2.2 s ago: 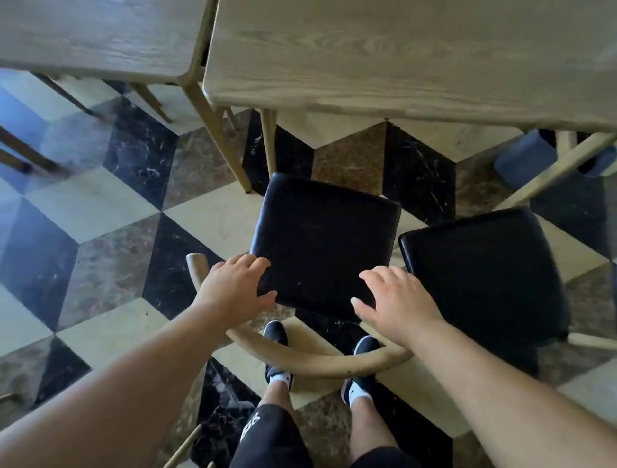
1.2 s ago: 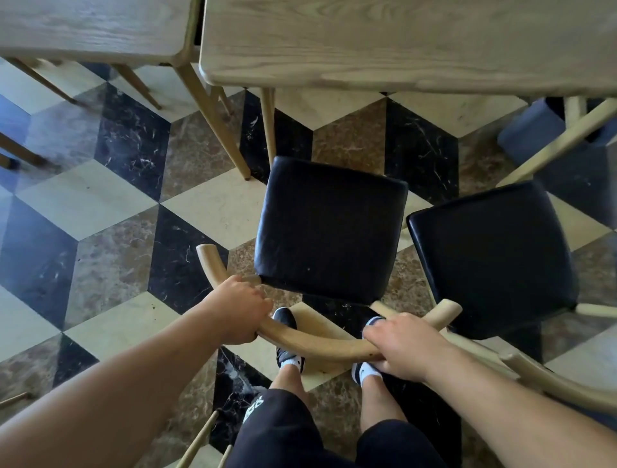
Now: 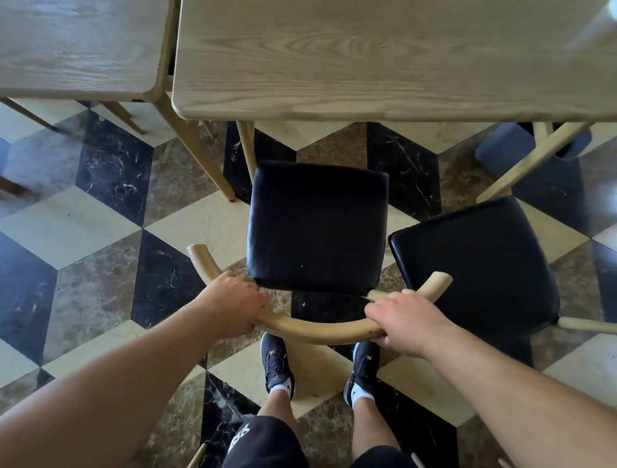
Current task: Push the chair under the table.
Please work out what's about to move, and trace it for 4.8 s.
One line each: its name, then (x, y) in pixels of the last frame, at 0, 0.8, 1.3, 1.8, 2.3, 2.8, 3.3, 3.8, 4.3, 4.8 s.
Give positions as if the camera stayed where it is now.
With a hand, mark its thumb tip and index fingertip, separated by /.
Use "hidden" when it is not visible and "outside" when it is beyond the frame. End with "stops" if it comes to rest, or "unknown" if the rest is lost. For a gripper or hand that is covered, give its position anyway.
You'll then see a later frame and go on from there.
wooden chair with black seat: (318, 232) (324, 195) (325, 175) (328, 170) (328, 172) (327, 172) (325, 168) (332, 166) stops
left hand: (257, 316)/(261, 302) (273, 262)/(275, 251) (282, 221)/(282, 210) (285, 198)/(280, 195) (285, 197)/(280, 193) (284, 197)/(278, 193) (297, 206)/(295, 176) (462, 277)/(470, 228) outside (591, 438)/(608, 402)
right hand: (369, 332)/(375, 322) (384, 269)/(385, 258) (392, 224)/(389, 216) (387, 197)/(392, 191) (383, 194)/(390, 189) (383, 196)/(390, 190) (389, 209)/(386, 172) (544, 309)/(563, 262) outside outside

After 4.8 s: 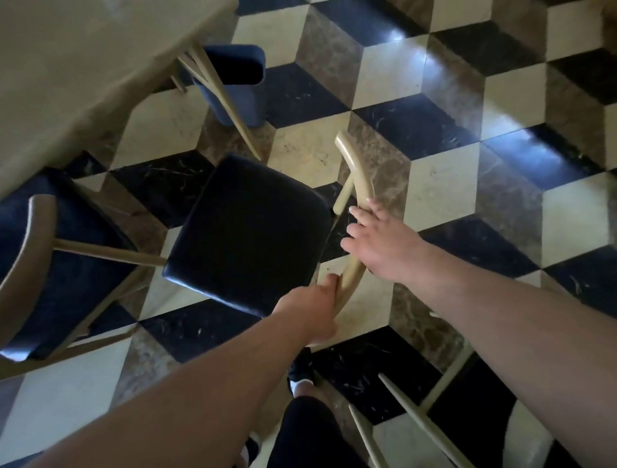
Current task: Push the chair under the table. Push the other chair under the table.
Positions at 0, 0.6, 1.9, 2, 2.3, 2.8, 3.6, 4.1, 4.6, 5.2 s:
wooden chair with black seat: (58, 265) (58, 265) (58, 265) (58, 265) (58, 265) (20, 279) outside outside hidden hidden
wooden chair with black seat: (255, 236) (224, 212) (187, 152) (186, 150) (183, 154) (178, 150) (179, 156) (177, 146) (177, 146) hidden
left hand: (330, 324)/(333, 278) (264, 292)/(266, 269) (169, 181)/(157, 175) (166, 178)/(151, 171) (149, 178)/(133, 171) (51, 250)/(38, 244) (49, 248)/(38, 244) outside outside outside
right hand: (371, 244)/(353, 240) (318, 229)/(310, 229) (221, 137)/(216, 124) (220, 134)/(216, 121) (211, 130)/(204, 123) (90, 193)/(97, 177) (84, 194)/(92, 180) outside unknown

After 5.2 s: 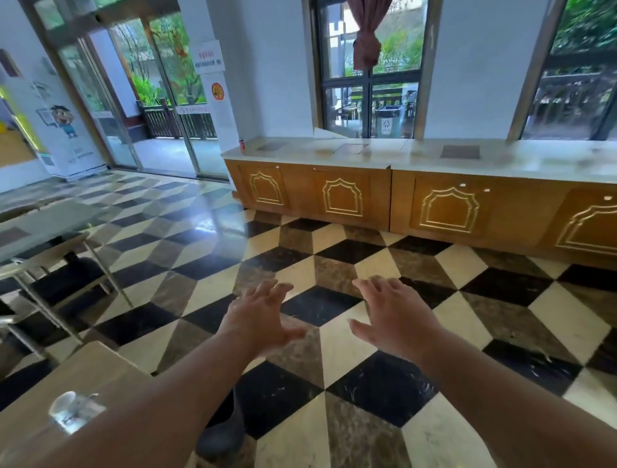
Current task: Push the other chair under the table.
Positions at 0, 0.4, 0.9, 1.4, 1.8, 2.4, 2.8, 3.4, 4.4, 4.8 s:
left hand: (309, 326)/(290, 279) (294, 277)/(281, 255) (258, 223)/(252, 216) (232, 202)/(220, 198) (203, 198)/(189, 197) (124, 197)/(109, 199) (100, 209)/(87, 214) (50, 221)/(33, 228) outside outside
right hand: (345, 316)/(356, 277) (310, 268)/(319, 243) (275, 210)/(284, 206) (257, 192)/(255, 183) (224, 187)/(224, 186) (140, 178)/(136, 176) (113, 192)/(112, 192) (61, 202)/(56, 204) outside outside

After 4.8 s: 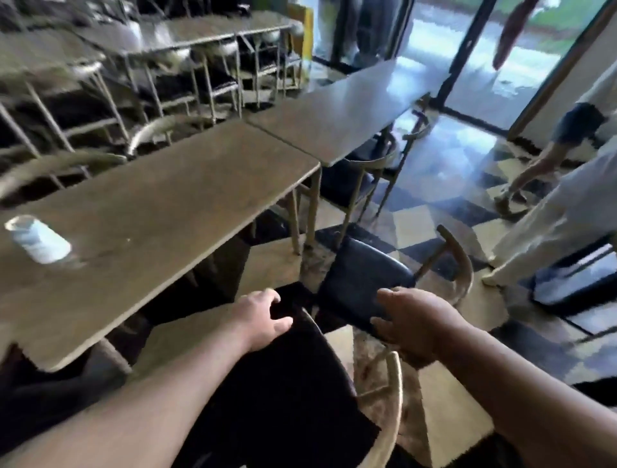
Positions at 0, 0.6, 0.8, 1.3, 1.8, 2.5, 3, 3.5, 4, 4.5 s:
wooden chair with black seat: (284, 400) (284, 400) (284, 400) (307, 385) (269, 358) (213, 320) (196, 308) (199, 311) (199, 314) (199, 308)
left hand: (291, 317)/(278, 299) (258, 438)/(226, 422) (287, 461)/(261, 442) outside (289, 457)/(278, 451) (219, 390)/(210, 386) (185, 347)/(180, 346) (192, 340)/(181, 343) (190, 339)/(180, 344) (228, 329)/(210, 311)
right hand: (370, 321)/(375, 308) (330, 372)/(324, 360) (351, 400)/(349, 389) (389, 419)/(383, 419) (349, 367)/(343, 365) (283, 319)/(278, 315) (252, 285)/(247, 285) (245, 284)/(245, 281) (246, 288)/(246, 282) (268, 300)/(250, 286)

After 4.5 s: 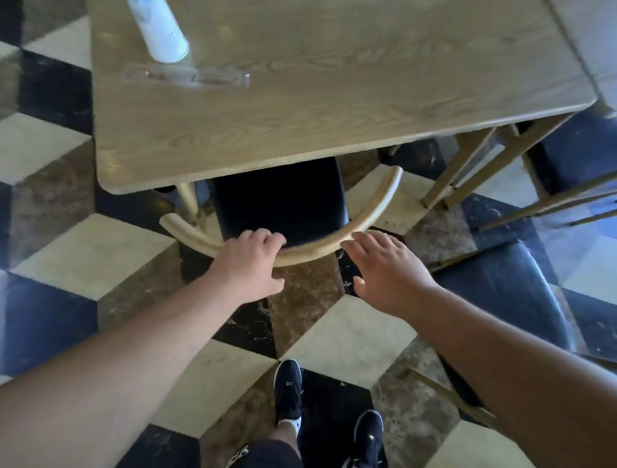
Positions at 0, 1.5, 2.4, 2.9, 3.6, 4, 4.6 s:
wooden chair with black seat: (506, 304) (514, 327) (466, 240) (449, 200) (451, 171) stops
left hand: (286, 280)/(281, 240) outside (547, 338)/(539, 328) (497, 274)/(494, 268) (469, 206)/(458, 200) (470, 204)/(455, 199) (465, 206)/(458, 180)
right hand: (358, 282)/(348, 244) outside (600, 326)/(588, 308) (562, 264)/(548, 257) (522, 197)/(514, 191) (521, 193)/(513, 190) (523, 202)/(520, 196)

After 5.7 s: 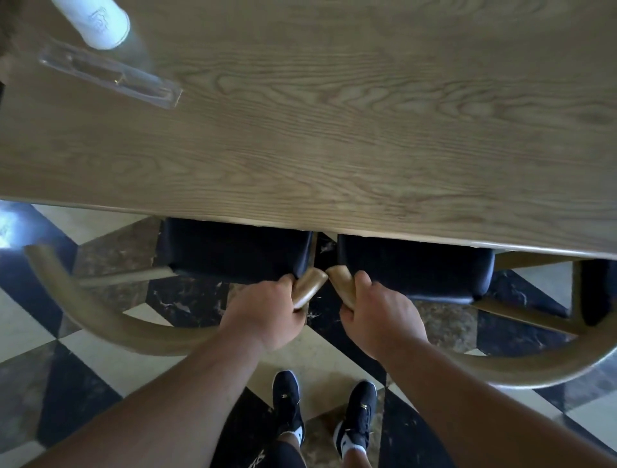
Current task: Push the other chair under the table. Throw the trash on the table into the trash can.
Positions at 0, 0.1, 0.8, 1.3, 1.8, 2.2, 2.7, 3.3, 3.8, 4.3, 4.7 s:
wooden chair with black seat: (234, 253) (235, 253) (232, 255) (235, 252) (223, 235) (223, 235) (223, 235) hidden hidden hidden hidden
wooden chair with black seat: (415, 268) (415, 269) (414, 272) (410, 275) (454, 307) (454, 307) hidden hidden hidden hidden hidden
left hand: (303, 305)/(294, 291) (302, 306)/(293, 292) (302, 305)/(293, 287) (302, 306)/(294, 292) (294, 333)/(261, 271) unknown
right hand: (345, 300)/(357, 290) (345, 301)/(357, 290) (343, 314)/(356, 300) (347, 313)/(360, 299) (322, 324)/(351, 260) outside unknown

